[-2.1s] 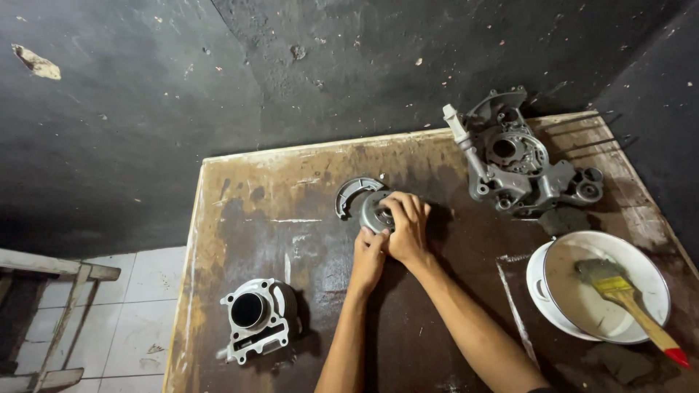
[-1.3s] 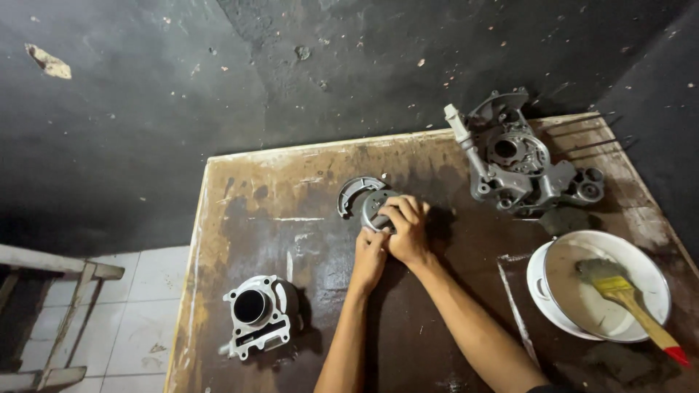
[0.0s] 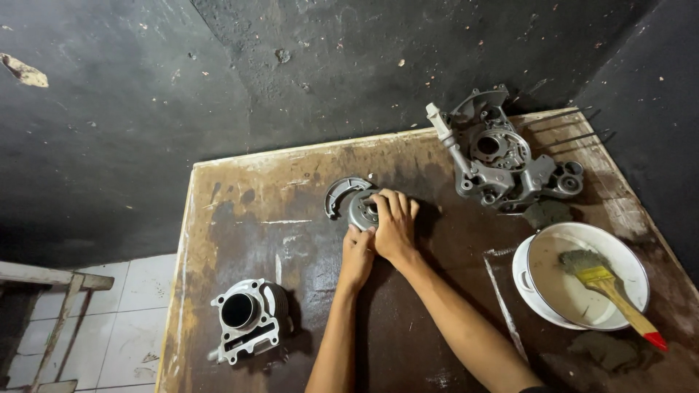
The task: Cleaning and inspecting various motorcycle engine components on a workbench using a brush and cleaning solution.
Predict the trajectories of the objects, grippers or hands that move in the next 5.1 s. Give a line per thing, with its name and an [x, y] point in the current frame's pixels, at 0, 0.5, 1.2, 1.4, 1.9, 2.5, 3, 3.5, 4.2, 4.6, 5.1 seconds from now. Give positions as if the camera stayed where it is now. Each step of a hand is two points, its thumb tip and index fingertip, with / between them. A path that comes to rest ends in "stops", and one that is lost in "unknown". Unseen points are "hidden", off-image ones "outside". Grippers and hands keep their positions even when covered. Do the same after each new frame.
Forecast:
small folded gray sandpaper: [369, 201] [363, 215] [366, 211] [368, 202] [363, 211] [367, 200] [363, 203] [361, 208] [362, 204] [363, 200] [360, 214]
right hand: [357, 221]/[372, 198] [353, 224]/[361, 209] [354, 224]/[365, 206] [360, 222]/[370, 199] [357, 226]/[362, 208] [357, 227]/[369, 197] [356, 227]/[368, 199] [358, 222]/[367, 202] [357, 221]/[366, 200] [355, 225]/[369, 197] [353, 227]/[362, 208]

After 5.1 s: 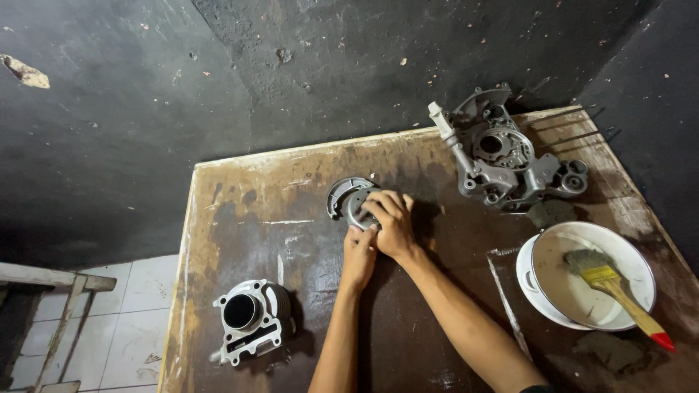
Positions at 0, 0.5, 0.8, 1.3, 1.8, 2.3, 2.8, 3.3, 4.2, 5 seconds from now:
small folded gray sandpaper: [362, 214] [364, 203] [364, 208] [366, 205] [366, 211] [367, 199] [362, 215] [362, 205] [361, 204] [362, 215]
left hand: [372, 227]/[374, 222] [373, 228]/[374, 220] [373, 227]/[373, 217] [372, 228]/[372, 239] [373, 226]/[374, 219] stops
right hand: [355, 227]/[364, 208] [356, 227]/[367, 199] [355, 226]/[365, 205] [355, 225]/[366, 205] [355, 226]/[367, 205] [362, 219]/[373, 195] [355, 225]/[365, 211] [366, 217]/[366, 200] [366, 218]/[370, 199] [357, 228]/[367, 206]

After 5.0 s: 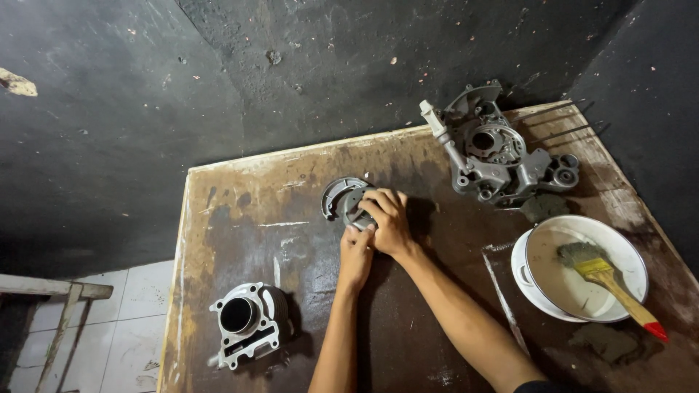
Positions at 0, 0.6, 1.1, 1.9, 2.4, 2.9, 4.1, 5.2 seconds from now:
small folded gray sandpaper: [356, 215] [356, 197] [353, 212] [351, 215] [356, 205] stops

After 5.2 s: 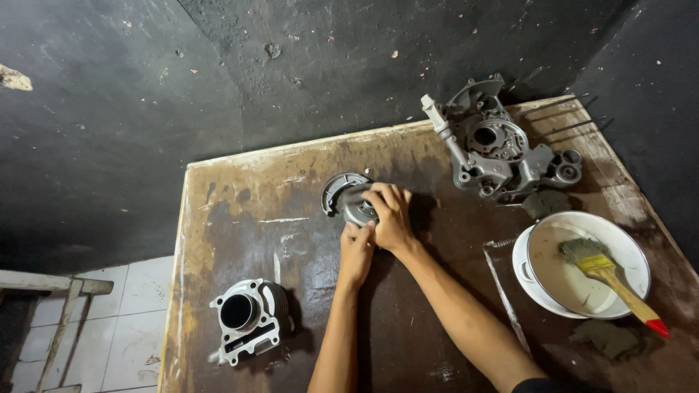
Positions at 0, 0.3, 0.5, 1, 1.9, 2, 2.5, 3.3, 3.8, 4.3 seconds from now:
small folded gray sandpaper: [356, 198] [359, 195] [355, 209] [358, 197] [358, 201] [357, 212] stops

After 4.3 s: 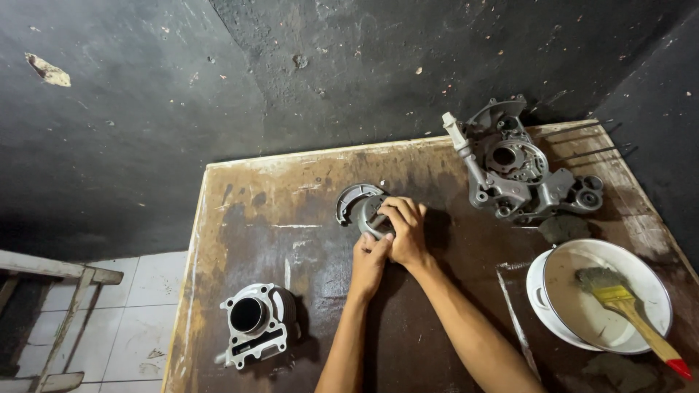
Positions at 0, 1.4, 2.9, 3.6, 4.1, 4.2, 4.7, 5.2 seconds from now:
small folded gray sandpaper: [377, 221] [382, 204] [375, 216] [399, 233] [573, 278] [565, 285] [565, 271] [385, 229]
left hand: [388, 237]/[386, 238] [386, 235]/[378, 242] [387, 236]/[378, 244] [382, 235]/[385, 232] [380, 238]/[382, 231] [383, 239]/[384, 232] [381, 239]/[383, 233] [362, 232]/[382, 241]
right hand: [367, 234]/[380, 212] [363, 233]/[384, 201] [366, 234]/[376, 209] [413, 242]/[404, 229] [572, 290]/[583, 277] [573, 286]/[566, 289] [550, 292]/[561, 272] [383, 235]/[387, 216]

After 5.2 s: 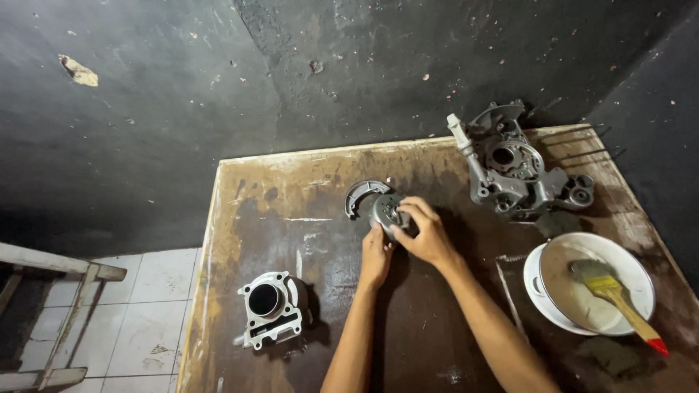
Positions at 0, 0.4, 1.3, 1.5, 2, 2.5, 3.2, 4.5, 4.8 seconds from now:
left hand: [376, 224]/[394, 233] [386, 227]/[397, 228] [389, 227]/[397, 224] [395, 231]/[399, 223] [404, 235]/[405, 225] [408, 239]/[408, 228] [389, 229]/[399, 221] [384, 228]/[395, 224] [384, 228]/[397, 225]

